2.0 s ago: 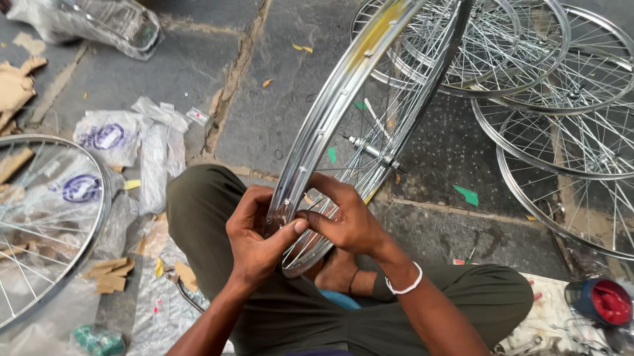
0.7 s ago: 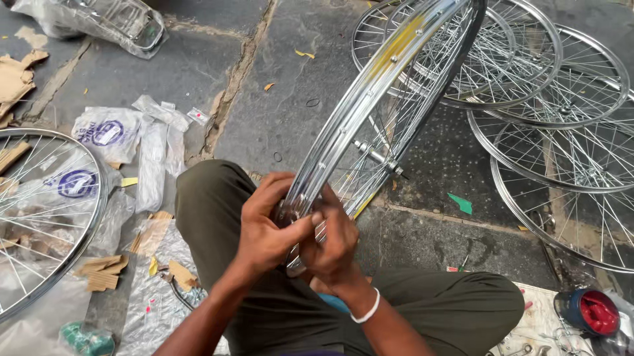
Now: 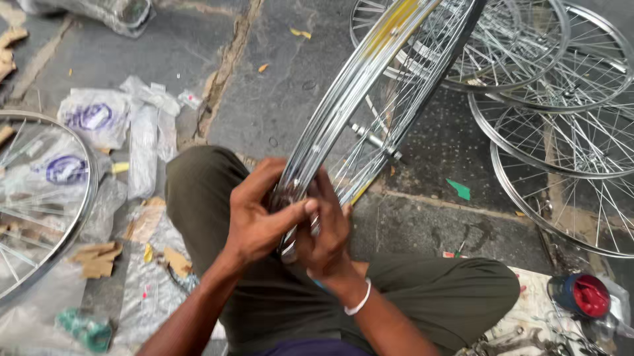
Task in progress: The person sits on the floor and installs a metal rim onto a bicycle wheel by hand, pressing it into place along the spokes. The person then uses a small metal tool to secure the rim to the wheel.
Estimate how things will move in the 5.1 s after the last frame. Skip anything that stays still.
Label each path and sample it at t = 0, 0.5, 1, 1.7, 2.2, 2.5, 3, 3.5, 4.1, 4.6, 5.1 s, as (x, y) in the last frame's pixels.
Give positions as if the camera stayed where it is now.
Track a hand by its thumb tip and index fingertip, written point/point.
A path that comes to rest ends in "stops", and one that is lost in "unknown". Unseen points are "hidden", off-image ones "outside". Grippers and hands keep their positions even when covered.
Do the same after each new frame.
chrome spoked bicycle wheel with yellow mark: (372, 136) (372, 150) (374, 143) (372, 146) (361, 151) (368, 151) (375, 159) (379, 149) (376, 147) (376, 146) (374, 138)
small metal spoke wrench: (315, 220) (320, 215) (329, 173) (333, 184) (336, 190) (343, 194) (340, 204) (334, 170) (321, 170) (336, 178) (338, 180)
left hand: (318, 207)/(309, 173) (315, 196)/(297, 153) (313, 202)/(303, 170) (322, 206)/(308, 180) (314, 201)/(289, 167) (323, 206)/(308, 183) (332, 203)/(315, 162) (326, 198)/(309, 165) (315, 188)/(298, 154) (322, 189)/(302, 150) (330, 194)/(310, 157)
right hand: (309, 201)/(318, 178) (309, 193)/(314, 181) (336, 176)/(337, 160) (312, 202)/(338, 164) (315, 184)/(314, 159) (326, 194)/(324, 163) (318, 186)/(339, 172) (331, 182)/(345, 154) (318, 173)/(320, 147) (314, 173)/(329, 152) (317, 165)/(335, 151)

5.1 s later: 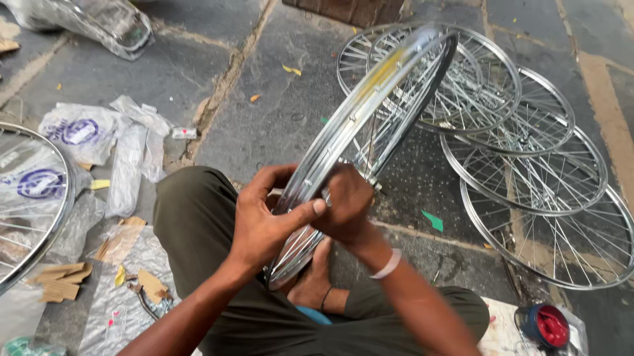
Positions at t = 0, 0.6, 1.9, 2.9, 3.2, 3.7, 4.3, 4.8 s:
chrome spoked bicycle wheel with yellow mark: (359, 158) (357, 161) (364, 166) (365, 162) (366, 159) (361, 162) (362, 170) (363, 173)
small metal spoke wrench: (326, 196) (332, 194) hidden (345, 190) (344, 192) (334, 193) (322, 195) (337, 192)
left hand: (318, 209)/(300, 174) (317, 205)/(300, 177) (320, 195)/(303, 169) (327, 209)/(320, 175) (322, 208)/(312, 175) (344, 178)/(331, 147) (318, 210)/(306, 187) (322, 214)/(315, 186)
right hand: (306, 182)/(323, 170) (308, 188)/(324, 162) (311, 183)/(324, 170) (329, 190)/(326, 167) (318, 179)/(325, 161) (341, 181)/(342, 176) (322, 205)/(313, 182) (311, 212)/(330, 186)

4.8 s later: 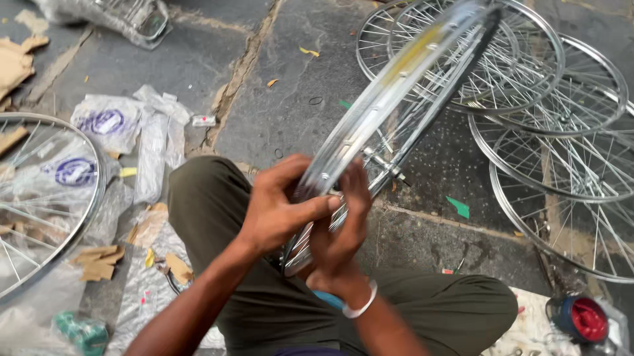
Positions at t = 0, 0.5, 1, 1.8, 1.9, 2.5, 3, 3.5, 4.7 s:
chrome spoked bicycle wheel with yellow mark: (380, 158) (390, 146) (381, 154) (371, 155) (380, 150) (382, 165) (377, 166) (381, 164) (371, 163)
small metal spoke wrench: (352, 178) (366, 175) (357, 189) (365, 167) (368, 186) hidden hidden hidden hidden
left hand: (335, 202)/(329, 172) (345, 193)/(322, 167) (339, 205)/(336, 179) (353, 180)/(336, 147) (353, 193)/(341, 160) (337, 222)/(325, 187) (332, 211)/(322, 180) (337, 212)/(330, 184) (330, 210)/(321, 178)
right hand: (324, 200)/(345, 172) (347, 177)/(342, 157) (339, 185)/(351, 160) (363, 186)/(366, 180) (359, 179)/(366, 162) (313, 211)/(333, 186) (308, 206)/(331, 177) (318, 203)/(335, 179) (315, 203)/(333, 181)

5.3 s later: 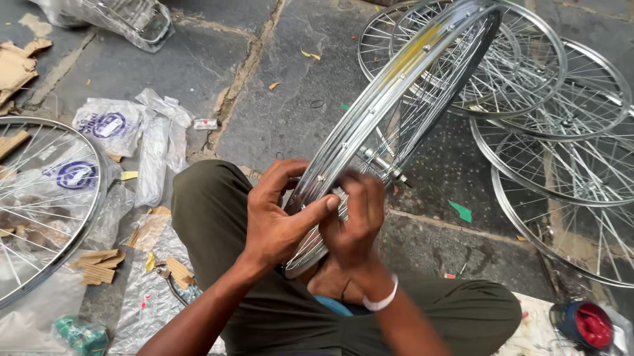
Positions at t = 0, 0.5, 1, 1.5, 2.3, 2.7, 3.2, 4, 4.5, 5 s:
chrome spoked bicycle wheel with yellow mark: (380, 158) (376, 151) (370, 154) (370, 154) (374, 148) (366, 154) (376, 151) (371, 156) (381, 151) (382, 153)
small metal spoke wrench: (340, 200) (343, 172) (331, 191) (337, 189) (340, 197) (347, 194) (340, 200) (335, 185) (332, 175) (333, 188)
left hand: (332, 201)/(318, 173) (330, 196)/(315, 162) (321, 209)/(305, 188) (320, 210)/(312, 182) (324, 205)/(305, 173) (328, 210)/(316, 170) (329, 208)/(318, 182) (338, 184)/(320, 143) (321, 207)/(306, 178) (322, 201)/(301, 157)
right hand: (320, 189)/(335, 186) (348, 174)/(348, 160) (331, 202)/(319, 182) (320, 195)/(332, 169) (318, 188)/(336, 166) (336, 192)/(342, 159) (323, 189)/(335, 166) (321, 193)/(331, 179) (328, 191)/(337, 168) (313, 179)/(329, 162)

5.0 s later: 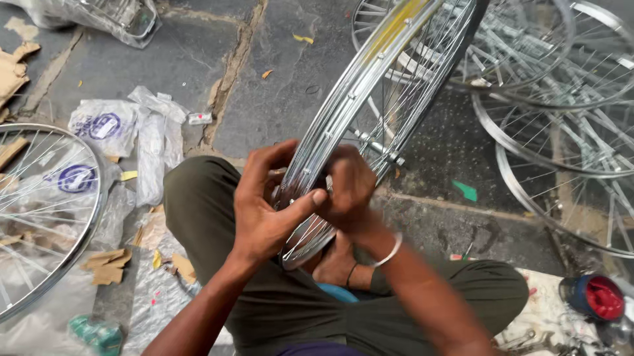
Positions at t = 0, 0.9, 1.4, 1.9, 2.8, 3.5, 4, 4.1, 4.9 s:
chrome spoked bicycle wheel with yellow mark: (374, 144) (362, 155) (359, 154) (366, 148) (366, 149) (364, 149) (364, 154) (367, 143) (369, 143)
small metal spoke wrench: (327, 183) (338, 191) (329, 215) (331, 182) (338, 183) (335, 182) (329, 187) (332, 186) (347, 172)
left hand: (315, 196)/(292, 153) (321, 206)/(309, 169) (324, 208)/(319, 172) (322, 189)/(304, 158) (324, 194)/(306, 155) (319, 204)/(302, 171) (319, 198)/(297, 175) (320, 195)/(297, 170) (328, 193)/(309, 179)
right hand: (306, 175)/(321, 156) (321, 191)/(321, 166) (317, 201)/(334, 178) (315, 170)/(333, 166) (315, 181)/(329, 163) (324, 199)/(317, 168) (316, 178)/(319, 154) (313, 186)/(328, 164) (343, 181)/(344, 165)

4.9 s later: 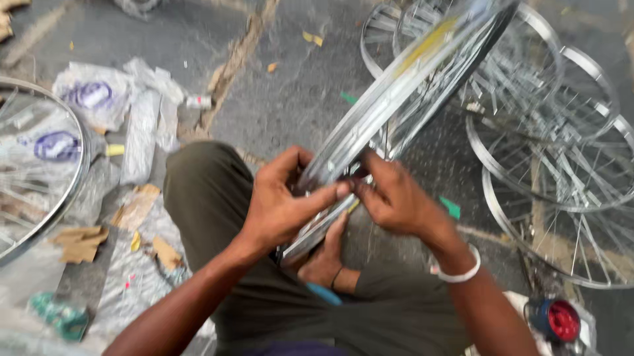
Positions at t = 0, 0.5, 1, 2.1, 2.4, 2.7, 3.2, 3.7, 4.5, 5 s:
chrome spoked bicycle wheel with yellow mark: (386, 146) (382, 156) (385, 158) (387, 147) (388, 153) (374, 152) (387, 153) (386, 158) (388, 157) (385, 149)
small metal spoke wrench: (359, 173) (360, 191) hidden (367, 182) (366, 180) (365, 178) (339, 183) (350, 187) (345, 188) (344, 174)
left hand: (342, 190)/(323, 174) (351, 197)/(345, 172) (346, 204)/(346, 176) (350, 194)/(336, 162) (350, 205)/(349, 180) (357, 166)/(340, 129) (334, 198)/(320, 172) (340, 200)/(331, 170) (338, 197)/(321, 162) (334, 193)/(313, 183)
right hand: (354, 181)/(356, 166) (344, 188)/(362, 169) (329, 196)/(349, 177) (345, 174)/(359, 149) (337, 196)/(356, 180) (359, 184)/(369, 173) (332, 193)/(324, 162) (338, 191)/(345, 171) (327, 175)/(343, 160) (336, 181)/(345, 166)

